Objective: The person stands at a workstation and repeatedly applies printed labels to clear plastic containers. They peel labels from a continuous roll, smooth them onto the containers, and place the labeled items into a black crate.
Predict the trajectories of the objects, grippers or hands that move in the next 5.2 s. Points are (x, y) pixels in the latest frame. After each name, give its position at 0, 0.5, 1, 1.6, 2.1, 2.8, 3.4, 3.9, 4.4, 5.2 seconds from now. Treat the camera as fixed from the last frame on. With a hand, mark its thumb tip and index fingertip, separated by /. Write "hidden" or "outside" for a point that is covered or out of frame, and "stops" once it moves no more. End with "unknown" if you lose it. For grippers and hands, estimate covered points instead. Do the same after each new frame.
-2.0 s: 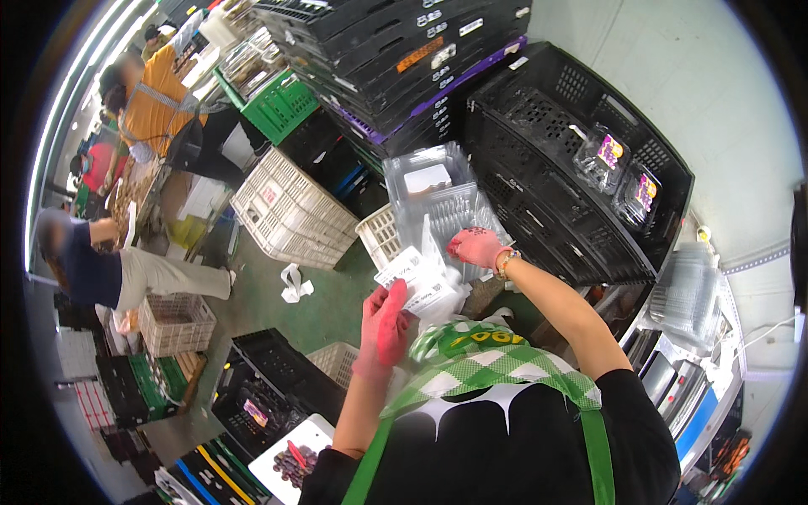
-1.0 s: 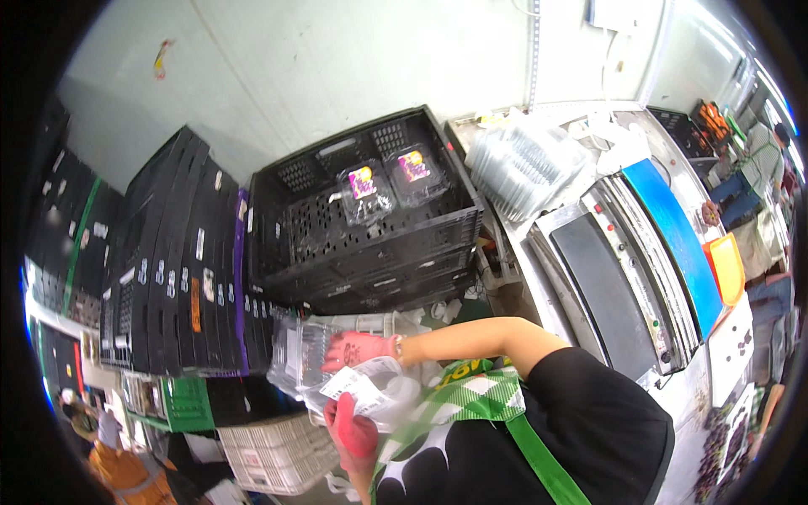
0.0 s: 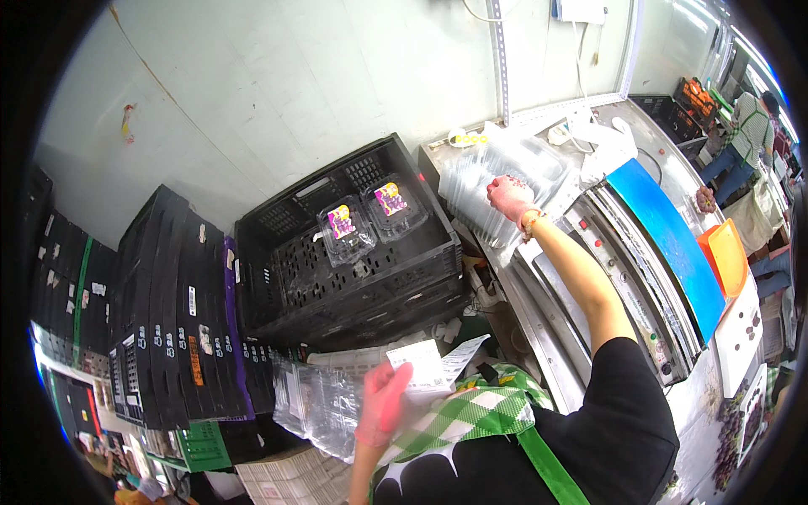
strip of white printed labels: (427, 370) (432, 372) (412, 378) (424, 335) (415, 334) (398, 355) (371, 361) (358, 394) (352, 430) (361, 471)
clear plastic clamshell container: (328, 404) (328, 404) (328, 404) (328, 404) (328, 404) (328, 404) (328, 404) (328, 404) (328, 404) (301, 412)
clear plastic clamshell container: (508, 183) (504, 182) (501, 185) (433, 240) (410, 254) (506, 188) stops
left hand: (403, 370)/(409, 362) (416, 370)/(425, 363) (396, 376)/(405, 369) (406, 316)/(421, 315) (393, 307)/(403, 329) (342, 333)/(369, 332) (315, 339)/(355, 343) (311, 385)/(347, 368) (327, 421)/(338, 410) (347, 477)/(354, 471)
right hand: (489, 190)/(492, 195) (476, 190)/(482, 192) (512, 130)/(518, 137) (426, 170)/(439, 185) (411, 197)/(425, 213) (490, 180)/(500, 179) (367, 341)/(356, 327) (331, 363)/(323, 357) (319, 400)/(312, 398) (284, 400)/(288, 393)

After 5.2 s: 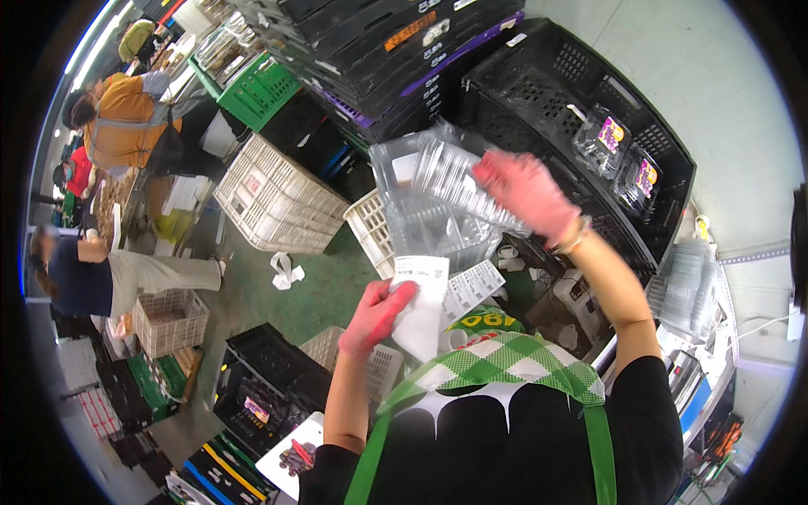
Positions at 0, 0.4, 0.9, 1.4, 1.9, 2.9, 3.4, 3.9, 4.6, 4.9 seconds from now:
strip of white printed labels: (427, 300) (535, 278) (548, 272) (588, 297) (591, 289) (538, 292) (555, 262) (540, 256) (447, 302) (463, 310)
clear plastic clamshell container: (454, 192) (570, 205) (590, 221) (645, 243) (610, 255) (616, 254) (691, 284) stops
left hand: (409, 289)/(418, 290) (531, 254)/(537, 253) (561, 245)/(546, 255) (590, 269)/(586, 271) (595, 264)/(594, 262) (565, 257)/(553, 242) (527, 242)/(533, 219) (503, 276)/(504, 256) (398, 319)/(402, 324) (415, 347)/(420, 324)
right hand: (482, 172)/(487, 171) (616, 158)/(604, 172) (657, 199)/(643, 212) (698, 249)/(687, 254) (678, 243)/(660, 255) (659, 280)/(671, 248) (707, 280)/(709, 273) (652, 231)/(668, 220) (451, 260)/(452, 253) (453, 251)/(454, 248)

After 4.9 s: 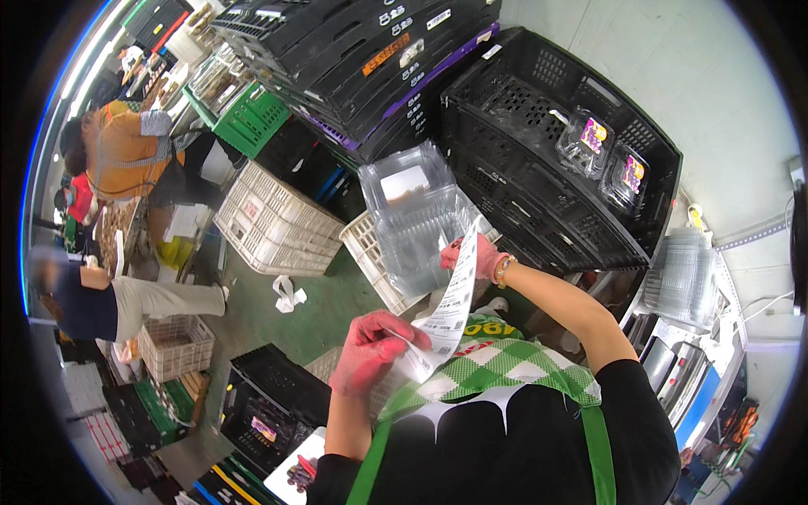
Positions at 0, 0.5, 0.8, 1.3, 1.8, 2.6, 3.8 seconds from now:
strip of white printed labels: (448, 316) (472, 311) (468, 266) (583, 243) (572, 247) (557, 307) (434, 319)
clear plastic clamshell container: (422, 223) (424, 225) (527, 140) (616, 191) (621, 197) (690, 277) (691, 282)
left hand: (402, 353)/(407, 331) (408, 343)/(408, 339) (444, 277)/(440, 276) (578, 212)/(571, 221) (570, 211)/(560, 223) (504, 326)/(506, 298) (426, 314)/(427, 301)
right hand: (445, 263)/(446, 261) (444, 221)/(445, 222) (583, 89)/(573, 108) (666, 164)/(653, 183) (677, 184)/(664, 200) (691, 271)/(690, 278) (451, 307)/(444, 298)

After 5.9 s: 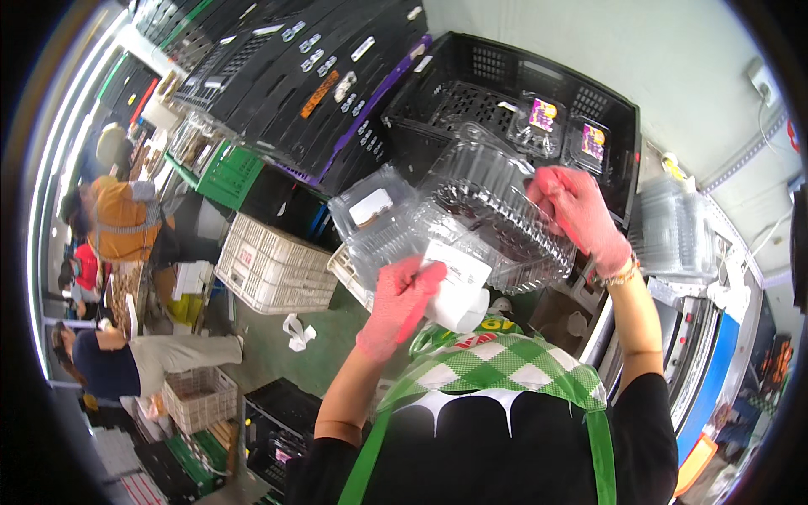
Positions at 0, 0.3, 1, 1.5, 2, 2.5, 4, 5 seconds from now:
strip of white printed labels: (456, 285) (496, 280) (481, 282) (465, 213) (474, 324) (370, 341) (447, 253) (454, 232)
clear plastic clamshell container: (492, 217) (514, 215) (575, 179) (681, 229) (672, 230) (670, 231) (670, 231) hidden
clear plastic clamshell container: (385, 230) (385, 230) (385, 230) (385, 230) (385, 230) (382, 242) (462, 190) (627, 136)
left hand: (433, 269)/(441, 267) (483, 258)/(480, 272) (469, 262)/(469, 255) (458, 286)/(445, 243) (405, 335)/(411, 335) (351, 372)/(351, 351) (424, 239)/(418, 261) (459, 241)/(465, 235)
right hand: (547, 177)/(536, 199) (559, 168)/(551, 192) (666, 183)/(650, 179) (703, 211)/(705, 223) (651, 206)/(663, 200) (417, 278)/(417, 276) (498, 118)/(495, 140) (714, 155)/(705, 149)

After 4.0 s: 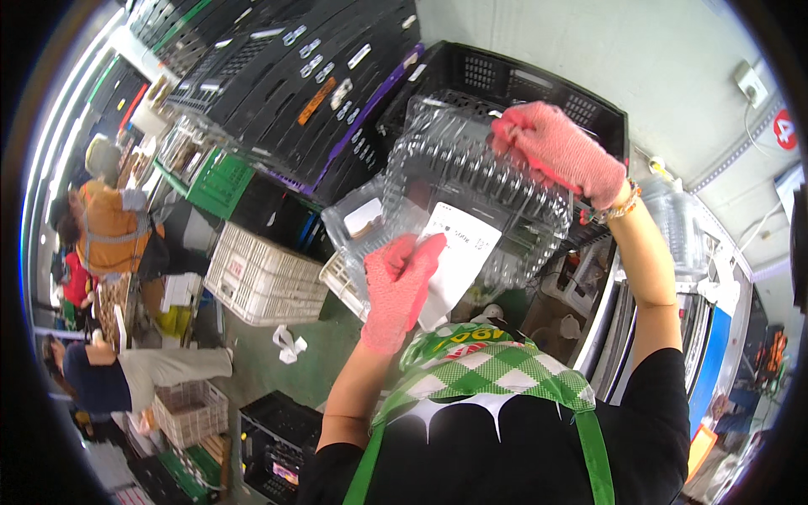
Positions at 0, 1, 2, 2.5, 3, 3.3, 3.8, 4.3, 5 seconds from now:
strip of white printed labels: (454, 259) (456, 239) (405, 341) (361, 358) (420, 266) (465, 255) (470, 269) (445, 233) (466, 338)
clear plastic clamshell container: (473, 196) (624, 144) (663, 229) (663, 229) (663, 229) (663, 229) (663, 229) hidden hidden
clear plastic clamshell container: (369, 234) (369, 234) (369, 234) (379, 246) (443, 193) (482, 199) (512, 193) (687, 219) (658, 227)
left hand: (432, 245)/(426, 268) (461, 247)/(466, 241) (339, 336)/(354, 339) (337, 356)/(342, 347) (397, 260)/(396, 279) (447, 245)/(445, 263) (458, 241)/(449, 249) (432, 265)/(411, 218) (430, 355)/(435, 353)
right hand: (503, 127)/(500, 148) (704, 158)/(695, 153) (443, 260)/(437, 245) (403, 274)/(409, 272) (467, 140)/(465, 159) (509, 152)/(504, 173) (565, 160)/(551, 167) (698, 201)/(699, 209) (445, 258)/(439, 246)

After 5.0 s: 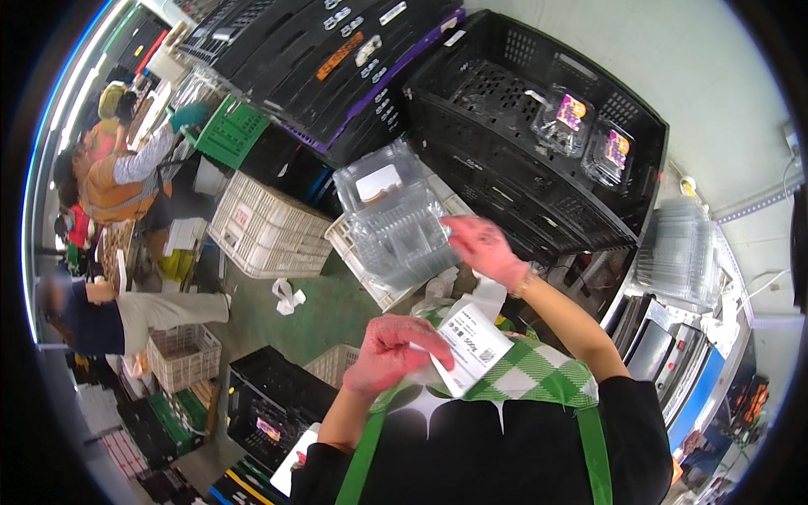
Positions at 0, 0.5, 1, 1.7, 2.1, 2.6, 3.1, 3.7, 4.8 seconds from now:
strip of white printed labels: (468, 345) (381, 339) (389, 290) (490, 250) (467, 245) (479, 268) (448, 340) (386, 300) (478, 272)
clear plastic clamshell container: (395, 220) (396, 217) (397, 144) (518, 198) (756, 198) (689, 251) (681, 254) stops
clear plastic clamshell container: hidden hidden hidden (395, 209) (395, 209) (395, 209) (395, 209) (393, 216) (533, 200)
left hand: (428, 359)/(434, 353) (343, 377)/(356, 347) (368, 277)/(378, 277) (484, 232)/(474, 245) (460, 265)/(466, 238) (463, 270)/(459, 239) (428, 362)/(435, 341) (364, 300)/(372, 291) (467, 242)/(462, 245)
right hand: (459, 241)/(455, 227) (420, 252)/(428, 250) (447, 114)/(450, 129) (577, 165)/(566, 178) (765, 253)/(770, 246) (689, 249)/(694, 251) (436, 255)/(430, 247) (421, 236)/(429, 235) (596, 177)/(581, 186)

